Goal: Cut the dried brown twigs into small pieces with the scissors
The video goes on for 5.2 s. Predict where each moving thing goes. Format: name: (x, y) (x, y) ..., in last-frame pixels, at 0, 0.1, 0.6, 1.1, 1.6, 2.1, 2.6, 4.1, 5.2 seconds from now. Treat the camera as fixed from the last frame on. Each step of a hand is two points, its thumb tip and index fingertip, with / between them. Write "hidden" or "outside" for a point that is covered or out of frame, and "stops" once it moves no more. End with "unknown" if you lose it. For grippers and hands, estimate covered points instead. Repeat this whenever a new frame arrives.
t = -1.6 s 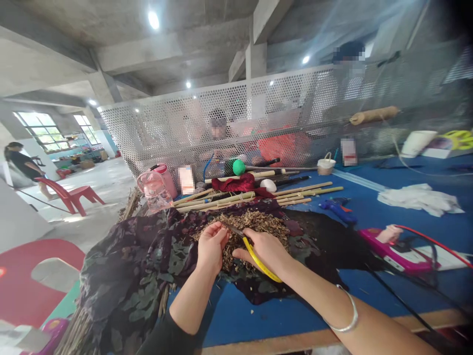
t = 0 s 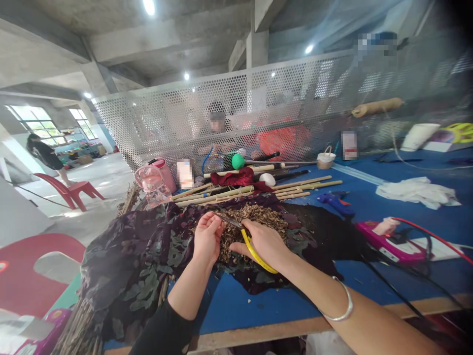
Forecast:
left hand: (220, 216)/(213, 214) (221, 216)/(213, 214) (223, 217)/(217, 217) (226, 218)/(219, 220) (224, 215)/(220, 215) (221, 215)/(219, 219) (216, 211)/(215, 210) (221, 214)/(218, 215) (231, 221)/(230, 222)

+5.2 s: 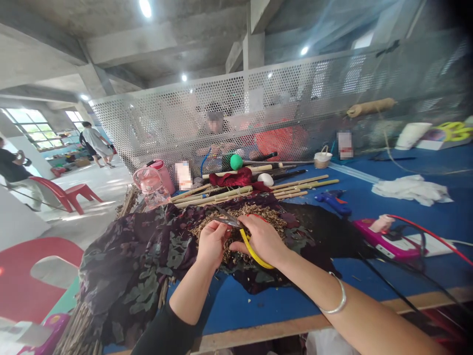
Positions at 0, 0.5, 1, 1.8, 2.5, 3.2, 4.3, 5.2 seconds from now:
left hand: (230, 221)/(229, 222) (228, 221)/(228, 224) (224, 220)/(222, 219) (220, 221)/(216, 213) (222, 221)/(218, 217) (219, 219)/(213, 217) (224, 221)/(215, 214) (225, 220)/(219, 220)

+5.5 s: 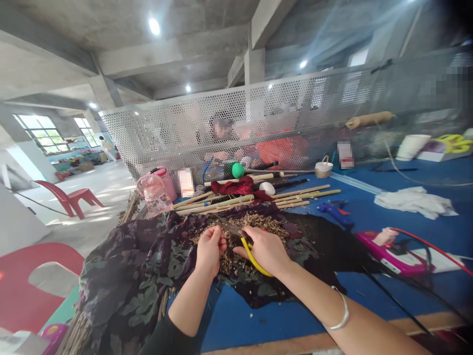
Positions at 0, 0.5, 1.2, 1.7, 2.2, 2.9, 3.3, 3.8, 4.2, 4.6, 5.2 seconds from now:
left hand: (222, 225)/(220, 232) (224, 230)/(222, 227) (224, 228)/(221, 228) (222, 228)/(215, 221) (224, 229)/(212, 220) (226, 233)/(209, 217) (226, 232)/(209, 217) (218, 236)/(210, 220) (214, 227)/(214, 224) (218, 231)/(216, 226) (218, 223)/(218, 228)
right hand: (237, 245)/(243, 235) (238, 246)/(243, 234) (238, 247)/(241, 234) (237, 250)/(242, 235) (238, 250)/(242, 234) (239, 251)/(242, 236) (243, 246)/(243, 236) (247, 238)/(248, 231) (245, 240)/(246, 233) stops

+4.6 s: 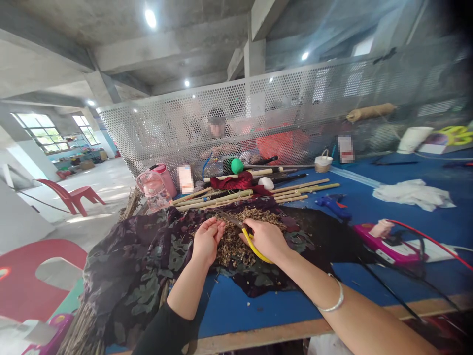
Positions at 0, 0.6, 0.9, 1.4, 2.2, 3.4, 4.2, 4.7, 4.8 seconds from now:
scissors with yellow and red handles: (245, 230) (244, 232) (243, 232) (243, 230) (253, 224) stops
left hand: (217, 224)/(215, 220) (217, 217)/(217, 222) (215, 220)/(217, 220) (219, 220)/(215, 215) (219, 225)/(215, 227) (219, 277)/(218, 276) (213, 278)/(218, 284) (214, 242)/(220, 241) (210, 251)/(218, 250)

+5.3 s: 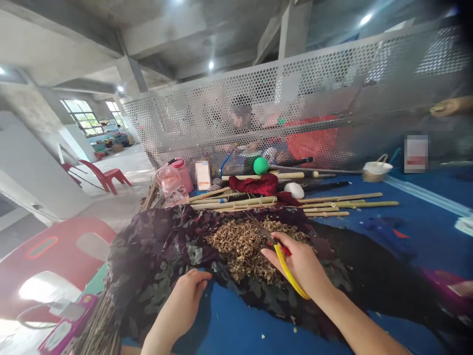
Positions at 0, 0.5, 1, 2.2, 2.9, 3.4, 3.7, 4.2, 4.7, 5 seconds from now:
scissors with yellow and red handles: (277, 248) (294, 265) (303, 325) (318, 333) (267, 254) (268, 253) (266, 255) (264, 259) stops
small bunch of dried brown twigs: hidden hidden hidden hidden (237, 232) (240, 237) (242, 241) (240, 246) (239, 244) (238, 242)
left hand: (204, 277)/(212, 277) (209, 250)/(206, 267) (214, 283)/(212, 293) (187, 267)/(181, 280) (236, 231)/(233, 227) (241, 235)/(242, 237) (246, 241)/(247, 246) (247, 245)/(250, 248) (244, 244)/(248, 252) (242, 242)/(246, 249)
right hand: (265, 250)/(269, 239) (281, 274)/(283, 254) (311, 327)/(287, 302) (319, 330)/(299, 309) (256, 255)/(256, 242) (253, 259)/(258, 241) (250, 266)/(259, 239) (250, 273)/(255, 244) (250, 267)/(253, 248) (250, 269)/(254, 244)

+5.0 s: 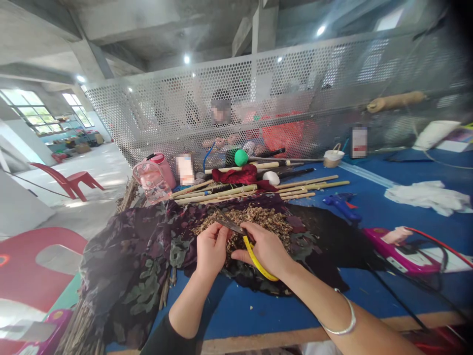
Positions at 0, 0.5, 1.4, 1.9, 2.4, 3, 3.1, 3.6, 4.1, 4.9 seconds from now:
scissors with yellow and red handles: (246, 239) (247, 239) (293, 205) (296, 203) (278, 211) (254, 233) (254, 233) (250, 234) (250, 239) (250, 239)
small bunch of dried brown twigs: (223, 227) (224, 230) hidden hidden hidden (219, 217) (219, 218) (222, 221) (226, 222) (222, 220)
left hand: (227, 226)/(232, 233) (227, 230)/(232, 234) (223, 226)/(223, 228) (254, 221)/(254, 215) (227, 220)/(227, 215) (221, 221)/(218, 217) (221, 220)/(218, 218) (219, 221)/(218, 219) (230, 223)/(228, 226) (225, 220)/(223, 223)
right hand: (236, 250)/(238, 228) (236, 251)/(238, 228) (277, 204)/(278, 200) (283, 199)/(283, 199) (265, 213)/(267, 207) (242, 244)/(245, 224) (242, 243)/(246, 223) (239, 251)/(245, 224) (238, 248)/(243, 232) (238, 247)/(245, 230)

